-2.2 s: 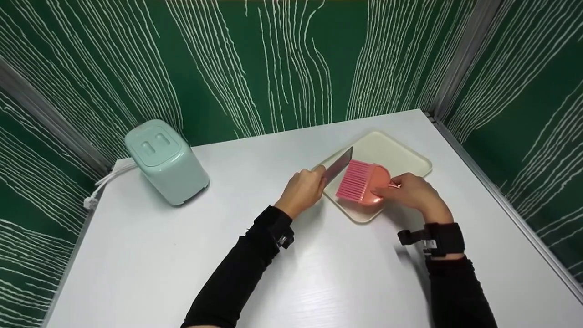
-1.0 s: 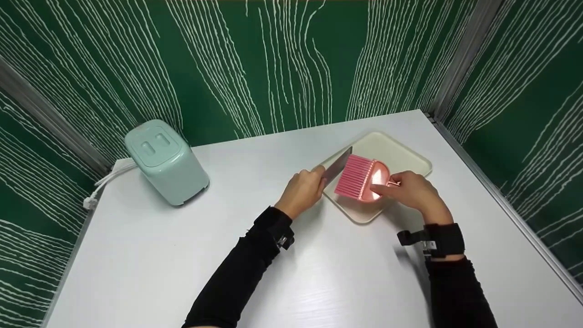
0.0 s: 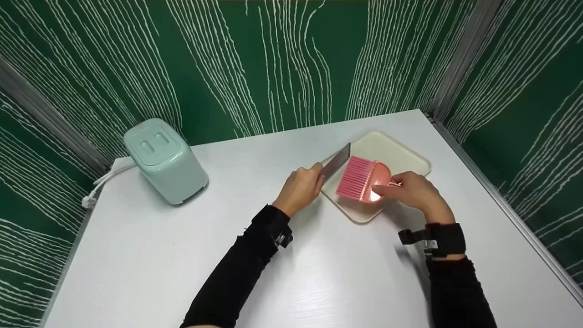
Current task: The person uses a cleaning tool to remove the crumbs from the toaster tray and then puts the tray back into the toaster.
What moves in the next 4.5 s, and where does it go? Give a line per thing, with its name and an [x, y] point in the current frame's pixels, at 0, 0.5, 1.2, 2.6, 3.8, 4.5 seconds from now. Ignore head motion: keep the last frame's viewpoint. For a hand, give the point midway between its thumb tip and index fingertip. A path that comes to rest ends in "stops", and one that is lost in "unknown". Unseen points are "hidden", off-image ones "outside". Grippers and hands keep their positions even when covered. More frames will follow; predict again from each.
pink hand brush: [366, 180] [361, 184] [366, 183] [330, 173] [294, 208] [295, 209]
metal toaster crumb tray: [335, 162] [337, 162] [341, 167] [312, 150] [312, 152] [317, 154]
left hand: [333, 175] [335, 175] [337, 179] [313, 165] [315, 166] [319, 168]
right hand: [391, 189] [387, 192] [390, 190] [364, 184] [331, 216] [330, 218]

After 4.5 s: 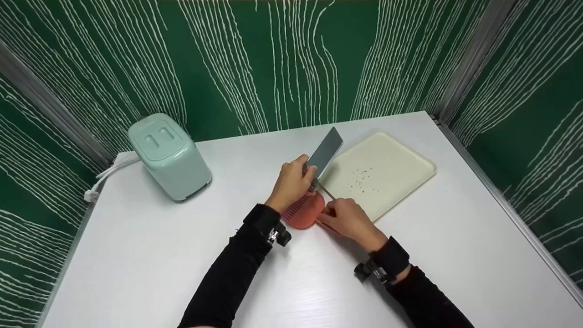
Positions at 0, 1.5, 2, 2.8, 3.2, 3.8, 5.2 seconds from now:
pink hand brush: [307, 210] [295, 207] stops
metal toaster crumb tray: [323, 154] [330, 156] [336, 157] [335, 161] [331, 163] [327, 166] [292, 178]
left hand: [325, 168] [340, 171] [341, 165] [338, 169] [326, 163] [299, 165] [187, 152]
right hand: [334, 219] [343, 182] [347, 183] [349, 182] [346, 184] [342, 186] [313, 195]

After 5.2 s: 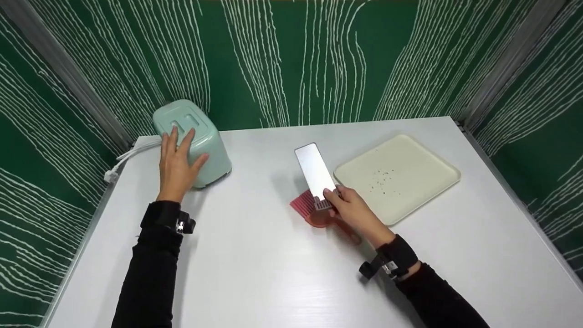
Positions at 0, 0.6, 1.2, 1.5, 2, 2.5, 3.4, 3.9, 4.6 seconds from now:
metal toaster crumb tray: [315, 174] [276, 184] [244, 196] [235, 198] [227, 197] [224, 195] [223, 192] stops
right hand: [335, 193] [301, 203] [267, 210] [257, 211] [248, 208] [242, 202] [241, 196] stops

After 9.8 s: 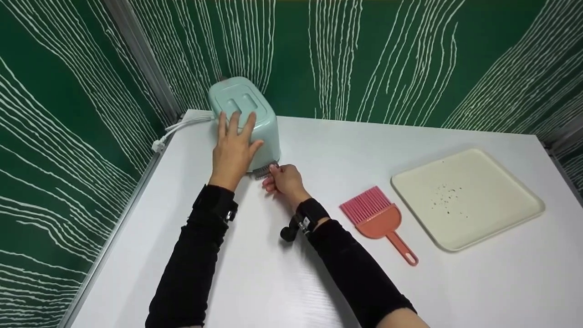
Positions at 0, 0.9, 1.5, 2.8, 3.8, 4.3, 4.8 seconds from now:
metal toaster crumb tray: [263, 170] [268, 177] [274, 186] [271, 182] [266, 172] [263, 170] [262, 169]
right hand: [280, 170] [286, 183] [297, 201] [292, 192] [283, 174] [281, 171] [280, 169]

